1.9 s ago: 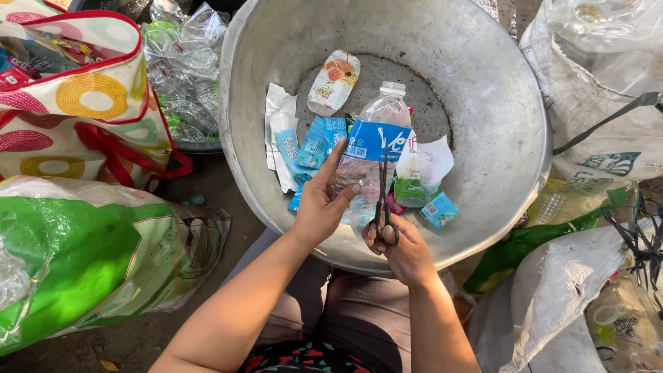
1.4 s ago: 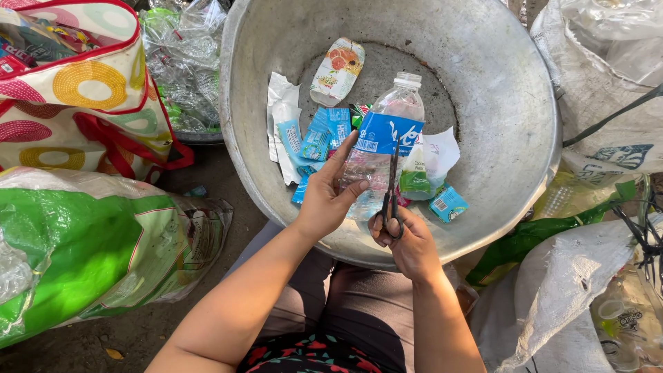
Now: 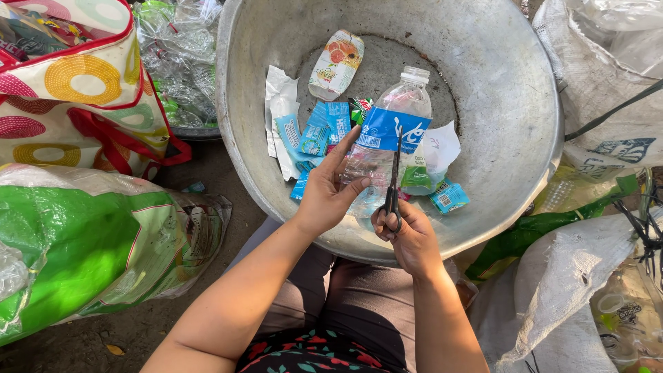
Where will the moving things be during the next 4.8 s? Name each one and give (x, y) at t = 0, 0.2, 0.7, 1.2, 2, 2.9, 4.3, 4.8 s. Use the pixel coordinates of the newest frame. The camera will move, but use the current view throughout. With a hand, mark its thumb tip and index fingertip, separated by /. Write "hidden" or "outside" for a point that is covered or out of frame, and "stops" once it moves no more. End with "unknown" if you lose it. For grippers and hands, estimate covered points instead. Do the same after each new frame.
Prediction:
blue bottle label with white lettering: (393, 131) (395, 133) (396, 134) (399, 137) (400, 140) stops
right hand: (390, 215)/(382, 221) (391, 215)/(381, 220) (389, 217)/(381, 220) (391, 215)/(383, 220) (395, 214)/(384, 218) (397, 213)/(385, 217) (400, 214)/(385, 217) (404, 214)/(386, 216)

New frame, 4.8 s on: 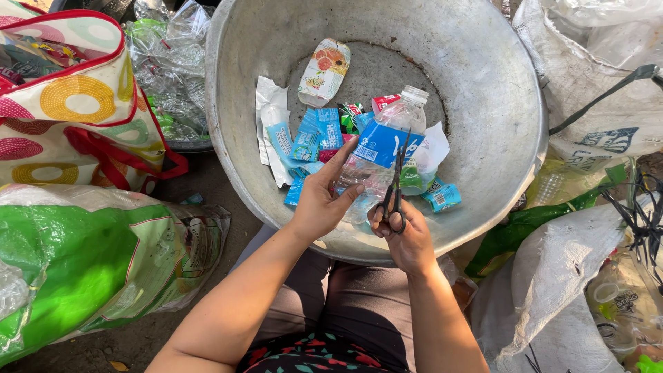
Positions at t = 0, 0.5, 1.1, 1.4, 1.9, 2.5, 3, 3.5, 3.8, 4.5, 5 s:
clear plastic water bottle: (383, 152) (384, 153) (384, 155) (384, 156) (382, 160) (373, 158) (375, 164) stops
black scissors: (395, 186) (394, 186) (396, 186) (394, 186) (395, 191) (386, 195) stops
blue bottle label with white lettering: (388, 145) (389, 146) (390, 149) (389, 148) (389, 153) (379, 151) (381, 156) stops
left hand: (359, 184)/(354, 136) (361, 185)/(355, 137) (361, 188)/(359, 139) (360, 188)/(356, 138) (360, 194)/(357, 146) (356, 190)/(348, 144) (353, 195)/(350, 146) (355, 198)/(352, 148) stops
right hand: (395, 214)/(379, 217) (392, 213)/(380, 218) (392, 213)/(380, 218) (390, 213)/(381, 219) (392, 216)/(380, 219) (382, 223)/(374, 218) (382, 224)/(374, 218) (381, 233)/(375, 228) (384, 231)/(373, 227) (388, 232)/(376, 227) (385, 227)/(376, 227)

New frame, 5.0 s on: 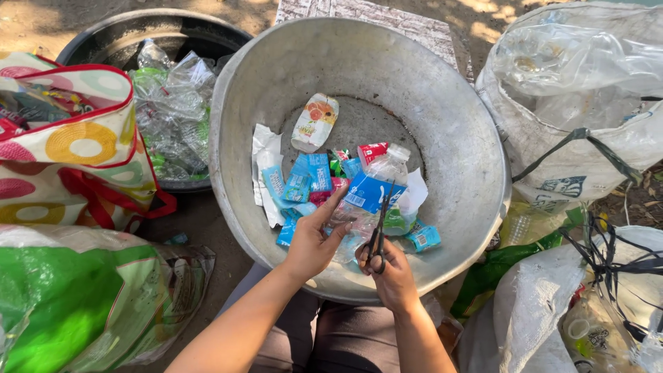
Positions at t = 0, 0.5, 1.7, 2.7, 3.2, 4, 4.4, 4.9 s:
clear plastic water bottle: (368, 201) (369, 200) (370, 203) (328, 171) (341, 183) (356, 202) (353, 204) (350, 191)
black scissors: (378, 230) (378, 230) (384, 222) (375, 199) hidden hidden hidden hidden
blue bottle label with white lettering: (374, 194) (383, 192) (377, 200) (333, 167) (350, 181) (364, 204) (380, 212) (387, 200)
left hand: (348, 230)/(345, 187) (348, 226)/(347, 185) (350, 223)/(350, 185) (316, 198)/(298, 174) (326, 205)/(314, 185) (339, 220)/(329, 199) (371, 266)/(346, 198) (348, 227)/(343, 196)
right hand: (375, 257)/(366, 257) (370, 255)/(368, 259) (375, 249)/(370, 252) (359, 235)/(386, 224) (349, 237)/(359, 216) (362, 228)/(379, 210) (380, 231)/(365, 208) (367, 219)/(373, 211)

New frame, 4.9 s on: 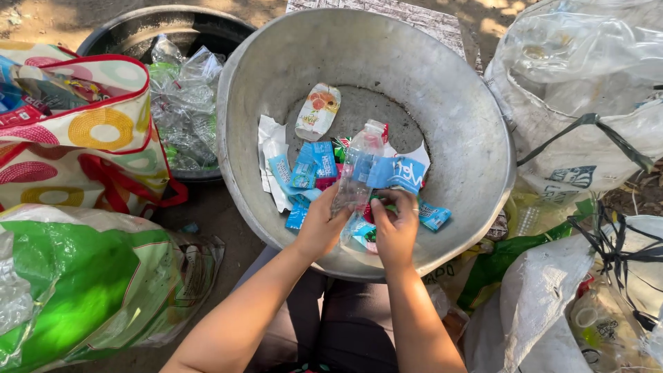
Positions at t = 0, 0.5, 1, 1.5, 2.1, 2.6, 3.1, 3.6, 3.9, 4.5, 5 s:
clear plastic water bottle: (358, 171) (376, 177) (373, 175) (375, 172) (365, 183) (337, 175) (348, 170) (376, 164) (387, 160) (374, 156) (370, 159)
blue bottle label with white lettering: (394, 173) (378, 173) (368, 168) (381, 186) (417, 183) (404, 182) (414, 175) stops
left hand: (356, 205)/(352, 177) (364, 215)/(370, 197) (361, 210)/(365, 183) (364, 211)/(383, 192) (358, 202)/(350, 157) (339, 191)/(303, 155) (346, 189)/(326, 164) (350, 196)/(346, 174) (354, 203)/(354, 183) (351, 206)/(350, 178) (353, 211)/(352, 184)
right hand: (375, 200)/(381, 192) (362, 198)/(398, 193) (365, 195)/(400, 184) (381, 191)/(393, 182) (414, 192)/(417, 188) (405, 191)/(415, 186) (394, 192)/(407, 177) (373, 201)/(380, 196) (377, 199)/(384, 192) (362, 220)/(374, 187) (358, 224)/(372, 190)

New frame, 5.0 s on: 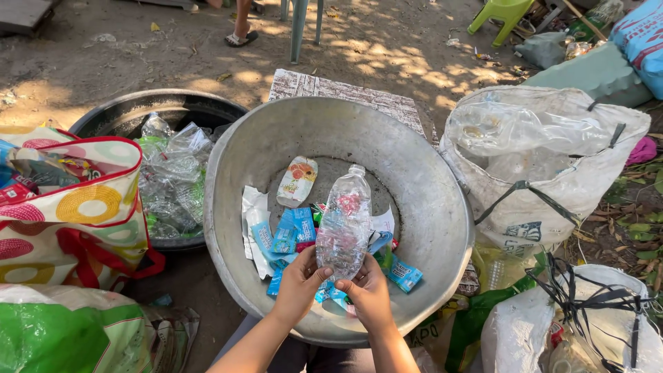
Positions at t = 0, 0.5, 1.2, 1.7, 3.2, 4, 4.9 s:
clear plastic water bottle: (345, 223) (348, 223) (351, 226) (347, 224) (351, 231) (350, 237) (346, 233)
left hand: (331, 273)/(329, 246) (329, 272)/(330, 247) (332, 277)/(331, 253) (330, 279)/(328, 253) (331, 275)/(332, 266) (329, 278)/(326, 257) (327, 272)/(326, 257)
right hand: (336, 286)/(348, 252) (337, 282)/(350, 253) (336, 280)/(348, 260) (335, 283)/(349, 254) (341, 278)/(348, 272) (341, 285)/(345, 268) (344, 281)/(352, 262)

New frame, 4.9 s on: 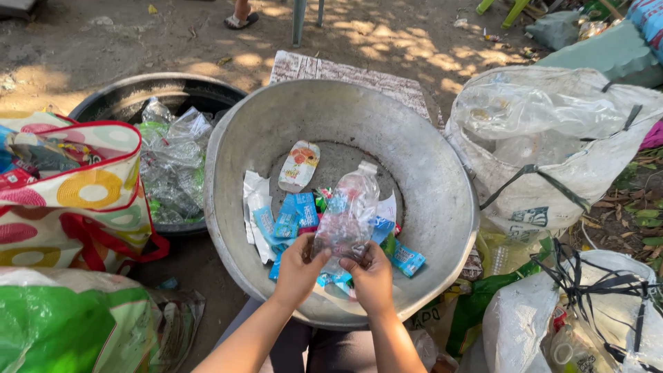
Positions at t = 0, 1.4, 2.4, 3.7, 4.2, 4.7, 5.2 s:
clear plastic water bottle: (347, 216) (360, 232) hidden hidden hidden hidden hidden
slim clear bottle with pale teal label: hidden hidden hidden hidden (560, 329) (605, 347) (539, 321)
left hand: (327, 254)/(326, 240) (325, 305)/(323, 264) (252, 238)/(227, 201) outside/(557, 356) (553, 349)/(544, 325) (586, 361)/(599, 351) (481, 304)/(504, 279)
right hand: (344, 263)/(353, 245) (369, 277)/(376, 270) (345, 247)/(350, 225) outside (552, 357)/(568, 344) (582, 369)/(614, 368) outside/(644, 355)

